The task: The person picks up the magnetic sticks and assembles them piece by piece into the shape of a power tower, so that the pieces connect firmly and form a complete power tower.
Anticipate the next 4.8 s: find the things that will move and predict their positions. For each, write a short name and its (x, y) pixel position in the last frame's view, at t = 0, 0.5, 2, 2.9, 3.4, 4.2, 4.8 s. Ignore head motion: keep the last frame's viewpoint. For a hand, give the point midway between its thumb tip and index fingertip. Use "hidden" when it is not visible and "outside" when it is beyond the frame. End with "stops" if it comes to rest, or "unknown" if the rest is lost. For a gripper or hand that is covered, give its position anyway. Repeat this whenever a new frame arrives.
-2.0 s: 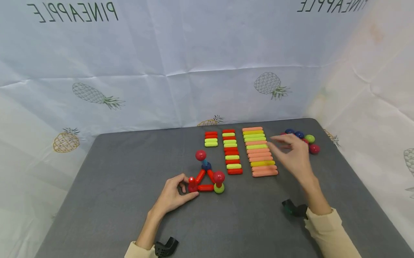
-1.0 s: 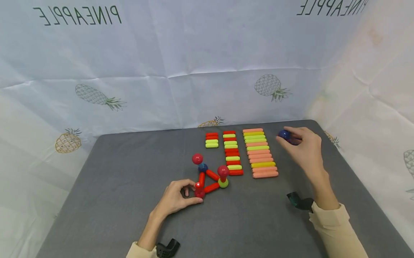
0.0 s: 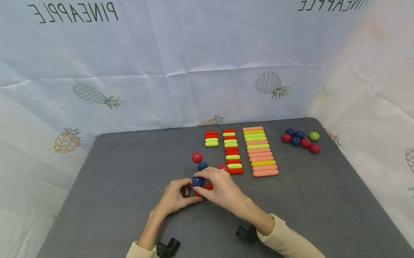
blue magnetic ball: (198, 181) (194, 176) (192, 175) (190, 175) (191, 176) (190, 174) (182, 171)
long peach magnetic stick: (266, 173) (266, 173) (213, 167) (205, 180) (205, 180) (205, 182) (195, 181)
left hand: (200, 196) (195, 192) (195, 178) (193, 178) (195, 180) (193, 188) (186, 184)
right hand: (193, 185) (210, 176) (211, 172) (200, 184) (200, 182) (217, 191) (208, 197)

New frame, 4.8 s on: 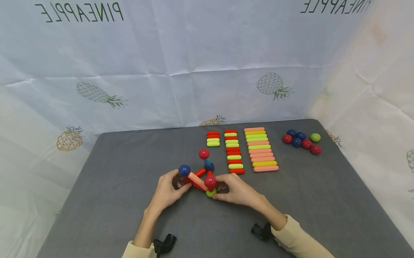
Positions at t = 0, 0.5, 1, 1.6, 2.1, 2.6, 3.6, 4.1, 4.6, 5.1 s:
magnetic ball-and-stick tower structure: (202, 178) (200, 186) (203, 185) (203, 180) (202, 180) (202, 180) (204, 180) (202, 178) stops
blue magnetic ball: (184, 171) (190, 164) (192, 164) (196, 158) (196, 158) (196, 158) (197, 158) (206, 155) (213, 161) (214, 162)
long peach magnetic stick: (197, 181) (191, 179) (194, 178) (195, 172) (195, 172) (195, 172) (195, 172) (199, 167) stops
long peach magnetic stick: (267, 168) (267, 168) (263, 169) (237, 160) (205, 183) (203, 185) (206, 185) (199, 181) (191, 171) (191, 170)
left hand: (187, 183) (185, 184) (194, 190) (195, 189) (195, 196) (194, 195) (194, 193) (186, 186) (191, 183) (193, 181)
right hand: (210, 196) (222, 203) (258, 173) (232, 166) (199, 190) (198, 190) (218, 178) (210, 192) (208, 196) (261, 171)

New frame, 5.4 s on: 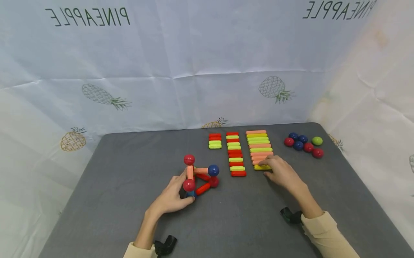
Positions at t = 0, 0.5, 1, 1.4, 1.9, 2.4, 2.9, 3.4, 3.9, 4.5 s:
long yellow magnetic stick: (263, 167) (250, 159) (199, 186) stops
short lime magnetic stick: (215, 146) (215, 146) (215, 146) (215, 146) (215, 146) (215, 146) (215, 146) (213, 147) (213, 147) (201, 173)
left hand: (192, 184) (194, 185) (194, 186) (194, 186) (184, 191) (191, 188) (192, 194) (192, 193) (184, 189) (183, 190)
right hand: (264, 172) (245, 163) (197, 192) (196, 191) (195, 190) (214, 150) (213, 151) (213, 150) (210, 150) (198, 178)

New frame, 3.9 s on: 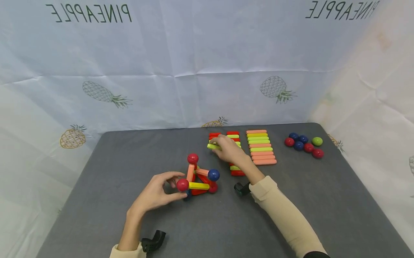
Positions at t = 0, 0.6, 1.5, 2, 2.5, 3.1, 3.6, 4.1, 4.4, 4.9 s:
blue magnetic ball: (213, 175) (215, 173) (210, 178) (209, 183) (192, 193) (192, 192) (190, 190) (188, 187) stops
long peach magnetic stick: (202, 172) hidden hidden hidden (206, 187) (205, 187) (204, 186) stops
long peach magnetic stick: (190, 173) (191, 172) (192, 170) (196, 168) (200, 175) (201, 173) (202, 172) (202, 172) hidden hidden
short lime magnetic stick: (214, 147) (203, 173) (198, 179) (196, 178) (190, 178) (190, 177) (191, 175) (191, 172) stops
short lime magnetic stick: (212, 141) (212, 141) (212, 141) (212, 141) (212, 141) (213, 141) (212, 143) (204, 154) (203, 171) (201, 175)
right hand: (210, 149) (199, 178) (192, 186) (198, 185) (200, 170) (214, 144) (212, 144) (202, 158) (201, 177) (199, 181)

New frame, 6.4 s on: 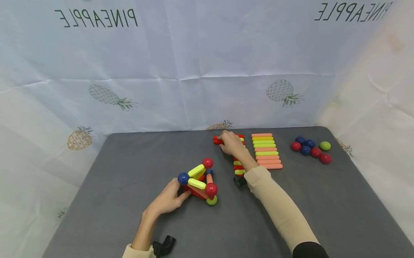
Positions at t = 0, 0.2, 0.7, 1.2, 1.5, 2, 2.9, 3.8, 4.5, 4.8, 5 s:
blue magnetic ball: (184, 178) (183, 176) (184, 173) (184, 168) (183, 167) (184, 168) (184, 172) (187, 183) stops
long peach magnetic stick: (198, 191) (197, 191) (197, 189) (194, 186) (194, 185) hidden hidden (207, 194) stops
short lime magnetic stick: (197, 184) (196, 182) (196, 181) (193, 176) (193, 176) (194, 177) (196, 180) (201, 186) stops
short red magnetic stick: (218, 142) (218, 143) (218, 144) (216, 142) (207, 165) (208, 174) stops
short red magnetic stick: (217, 138) (217, 138) (217, 138) (217, 138) (217, 138) (217, 138) (217, 138) (217, 146) (221, 140) (217, 159) (217, 173)
left hand: (191, 189) (190, 186) (187, 186) (181, 177) (185, 174) (194, 178) (192, 180) (195, 187) stops
right hand: (218, 142) (218, 144) (218, 144) (213, 146) (209, 168) (211, 177) (214, 158) (216, 148) (220, 139) (217, 163) (216, 176)

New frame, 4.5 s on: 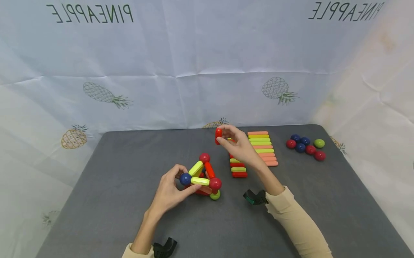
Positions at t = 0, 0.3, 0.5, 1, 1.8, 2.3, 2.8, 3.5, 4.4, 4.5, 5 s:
blue magnetic ball: (186, 180) (186, 180) (186, 180) (186, 180) (189, 181) (192, 182) (199, 182) (198, 184) (210, 187) (215, 189) (217, 181)
long peach magnetic stick: (206, 190) (206, 189) (206, 189) (207, 189) (208, 187) (208, 186) (213, 180) hidden hidden hidden hidden
short lime magnetic stick: (195, 168) (195, 167) (196, 168) (196, 168) (197, 168) (197, 169) (199, 168) (199, 165) (201, 174) (203, 179) (202, 177)
short lime magnetic stick: (200, 181) (200, 181) (201, 181) (202, 181) (204, 180) (207, 180) (212, 173) hidden (215, 171) (216, 172) (211, 167)
short red magnetic stick: (210, 170) (209, 170) (209, 169) (210, 169) (210, 167) (211, 167) (211, 161) (208, 159) (206, 162) (205, 165) (198, 165)
short red magnetic stick: (219, 136) (215, 154) (215, 168) (218, 174) (220, 171) (222, 169) (224, 160) (224, 158) (220, 153) (217, 153) (205, 149)
short red magnetic stick: (239, 175) (239, 175) (239, 175) (239, 175) (239, 175) (240, 177) (247, 151) (198, 176) (210, 181) (215, 183) (218, 174)
left hand: (193, 183) (193, 183) (194, 183) (194, 183) (195, 184) (194, 185) (199, 186) (201, 186) (192, 170) (193, 170) (196, 177)
right hand: (217, 136) (214, 159) (214, 171) (216, 178) (239, 181) (237, 180) (247, 153) (198, 181) (235, 176) (234, 176) (233, 170)

